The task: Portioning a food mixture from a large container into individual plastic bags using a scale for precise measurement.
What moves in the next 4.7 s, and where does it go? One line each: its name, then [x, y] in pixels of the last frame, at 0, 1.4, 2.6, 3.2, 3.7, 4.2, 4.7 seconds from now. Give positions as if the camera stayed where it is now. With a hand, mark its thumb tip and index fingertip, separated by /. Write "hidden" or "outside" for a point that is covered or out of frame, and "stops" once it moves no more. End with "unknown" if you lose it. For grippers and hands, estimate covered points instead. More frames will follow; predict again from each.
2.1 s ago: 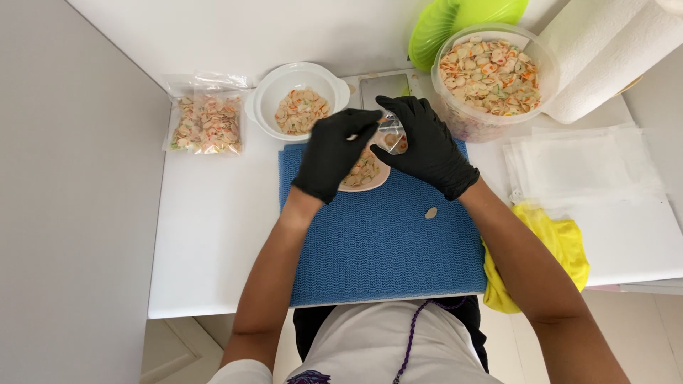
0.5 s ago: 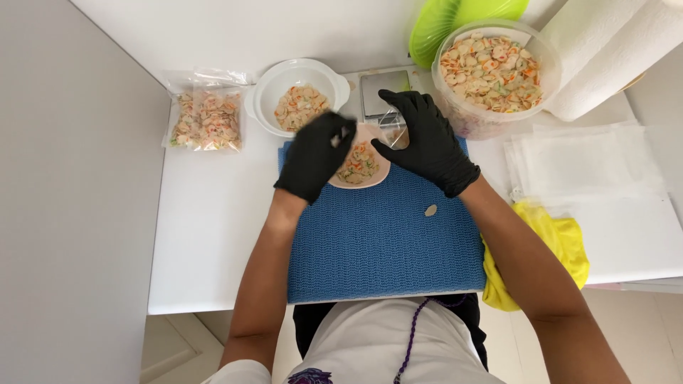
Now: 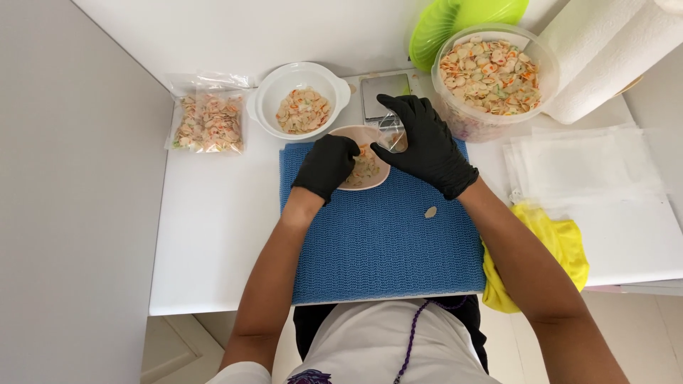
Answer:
clear zip bag of food mixture: [394, 133] [418, 121] [404, 127] [400, 130] stops
left hand: [353, 157]/[356, 149] [362, 170]/[361, 151] [364, 136]/[359, 121] [356, 138]/[359, 132] [376, 105]/[380, 89] [363, 172]/[365, 161] [372, 174]/[374, 152]
right hand: [382, 126]/[402, 78] [392, 133]/[410, 75] [379, 124]/[402, 82] [373, 126]/[398, 86] [372, 154]/[392, 94] [371, 147]/[399, 91] [371, 147]/[392, 90]

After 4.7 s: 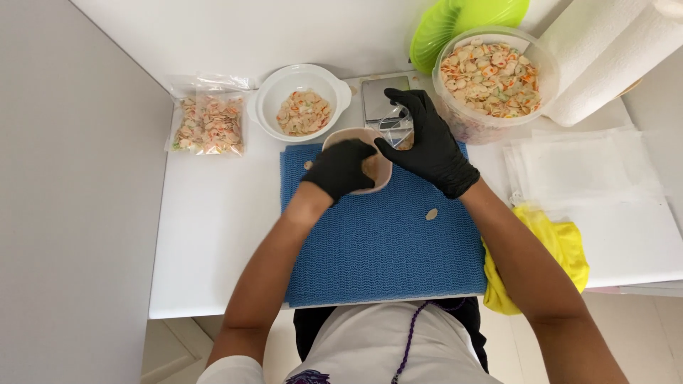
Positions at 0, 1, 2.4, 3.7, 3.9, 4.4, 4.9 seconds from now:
left hand: [371, 175]/[373, 153] [368, 169]/[362, 154] [363, 168]/[366, 156] [364, 166]/[365, 154] [358, 152]/[360, 142] [364, 110]/[364, 89] [363, 169]/[364, 155]
right hand: [371, 148]/[391, 92] [371, 164]/[392, 95] [366, 159]/[395, 92] [366, 159]/[395, 91] [367, 152]/[391, 94] [372, 139]/[397, 91] [373, 137]/[398, 92]

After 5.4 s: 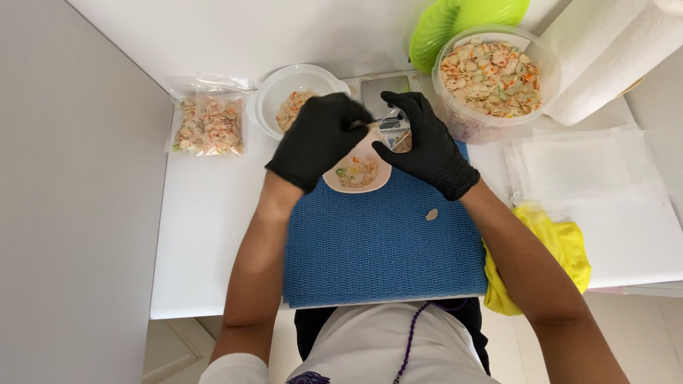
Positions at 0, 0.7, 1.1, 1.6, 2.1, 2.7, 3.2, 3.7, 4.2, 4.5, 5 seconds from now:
clear zip bag of food mixture: [397, 134] [396, 136] [395, 134] [397, 134] [429, 136] [409, 137] [407, 135] [406, 135] [409, 134] [415, 129] [416, 136]
left hand: [369, 126]/[373, 119] [371, 173]/[374, 154] [366, 164]/[368, 159] [386, 120]/[391, 105] [349, 114]/[345, 87] [336, 155]/[318, 161] [360, 177]/[357, 160] [348, 147]/[348, 144] [411, 110]/[415, 95] [394, 91]/[396, 79] [330, 154]/[312, 154]
right hand: [371, 142]/[394, 93] [371, 149]/[392, 98] [370, 152]/[389, 98] [369, 157]/[386, 100] [411, 114]/[432, 67] [383, 131]/[406, 81] [385, 131]/[400, 87] [383, 136]/[399, 90] [385, 136]/[404, 87] [392, 132]/[411, 83] [404, 121]/[424, 76]

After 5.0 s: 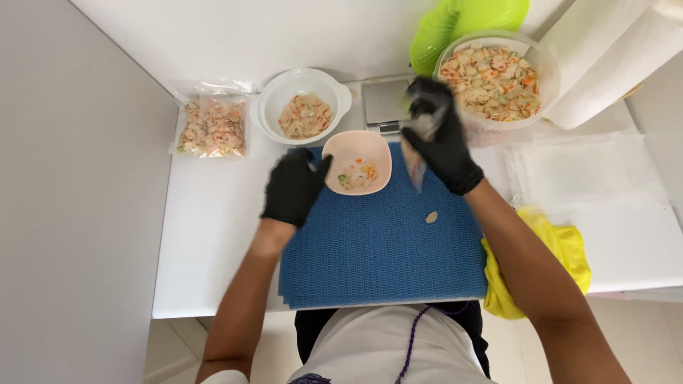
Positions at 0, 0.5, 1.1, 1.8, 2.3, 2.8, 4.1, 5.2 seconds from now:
small pink bowl: [356, 162] [339, 145] [374, 55] [407, 63] [419, 80] [431, 102] [364, 173] [393, 90]
clear zip bag of food mixture: [417, 141] [422, 128] [404, 145] [404, 145] [403, 146] [396, 167] [467, 117] [410, 130]
left hand: [332, 158]/[315, 158] [310, 141]/[300, 145] [326, 35]/[342, 37] [378, 63]/[373, 17] [396, 118]/[393, 66] [410, 141]/[410, 95] [343, 145]/[331, 154] [404, 89]/[401, 108]
right hand: [405, 126]/[425, 83] [394, 130]/[427, 71] [376, 133]/[444, 81] [375, 130]/[445, 78] [380, 132]/[434, 87] [383, 141]/[422, 101] [452, 103]/[525, 68] [434, 92]/[448, 82]

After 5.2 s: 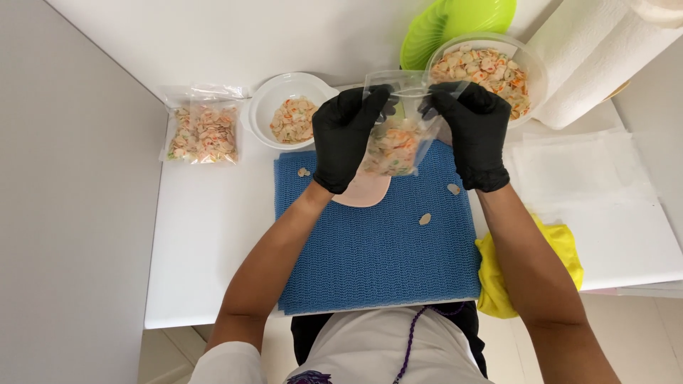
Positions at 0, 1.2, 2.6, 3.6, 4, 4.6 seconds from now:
clear zip bag of food mixture: [399, 130] [470, 96] [388, 153] [367, 158] [365, 168] [355, 202]
left hand: [392, 89]/[389, 108] [390, 124]/[398, 116] [340, 132]/[344, 116] [350, 133]/[349, 133] [367, 148]/[365, 140] [330, 171]/[330, 172]
right hand: [422, 91]/[435, 81] [529, 59]/[532, 87] [395, 114]/[408, 109] [377, 135]/[386, 128] [372, 151]/[377, 143] [375, 172]/[377, 165]

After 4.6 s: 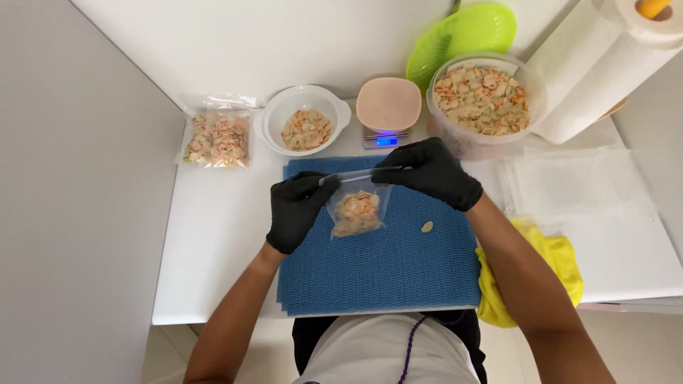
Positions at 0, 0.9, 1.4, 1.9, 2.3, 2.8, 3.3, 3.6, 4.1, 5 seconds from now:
clear zip bag of food mixture: [357, 205] [404, 137] [343, 181] [196, 160] [207, 167] [203, 182] stops
left hand: [334, 176]/[335, 177] [360, 186]/[360, 165] [369, 207]/[313, 156] [220, 186]/[166, 153] [223, 183]/[202, 162] [314, 149]/[308, 133] [308, 66]/[293, 48] [355, 97]/[349, 98] [423, 221]/[418, 209] [422, 220]/[419, 212]
right hand: [377, 178]/[379, 171] [433, 105]/[423, 99] [346, 146]/[343, 143] [358, 165]/[353, 148] [351, 203]/[354, 201] [351, 210]/[361, 209] [351, 213]/[364, 213] [379, 181]/[374, 170] [443, 111]/[442, 80] [450, 103]/[454, 86]

